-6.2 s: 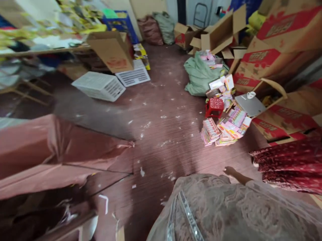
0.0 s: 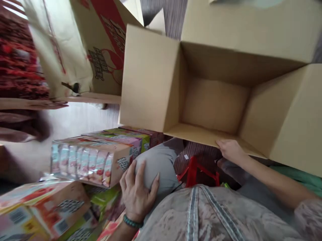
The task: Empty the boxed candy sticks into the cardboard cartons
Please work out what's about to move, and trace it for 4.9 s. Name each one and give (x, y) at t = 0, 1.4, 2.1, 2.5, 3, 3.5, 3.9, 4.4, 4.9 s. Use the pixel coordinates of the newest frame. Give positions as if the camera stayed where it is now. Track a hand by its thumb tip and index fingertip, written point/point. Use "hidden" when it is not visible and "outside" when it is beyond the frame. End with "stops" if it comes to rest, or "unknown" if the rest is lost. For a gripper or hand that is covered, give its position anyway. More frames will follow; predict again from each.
open empty cardboard carton: (221, 100) (253, 125) (217, 113) (214, 117) (214, 122) (229, 118) (225, 117) (231, 108) (230, 117)
left hand: (154, 174)/(144, 160) (194, 144)/(176, 128) unknown
right hand: (222, 147)/(218, 146) (246, 157)/(249, 154) (228, 149)/(228, 146) (217, 152)/(218, 150) (252, 142)/(272, 143) (265, 147)/(268, 148) (264, 147)/(266, 146) (265, 146)/(269, 147) (265, 146)/(269, 148)

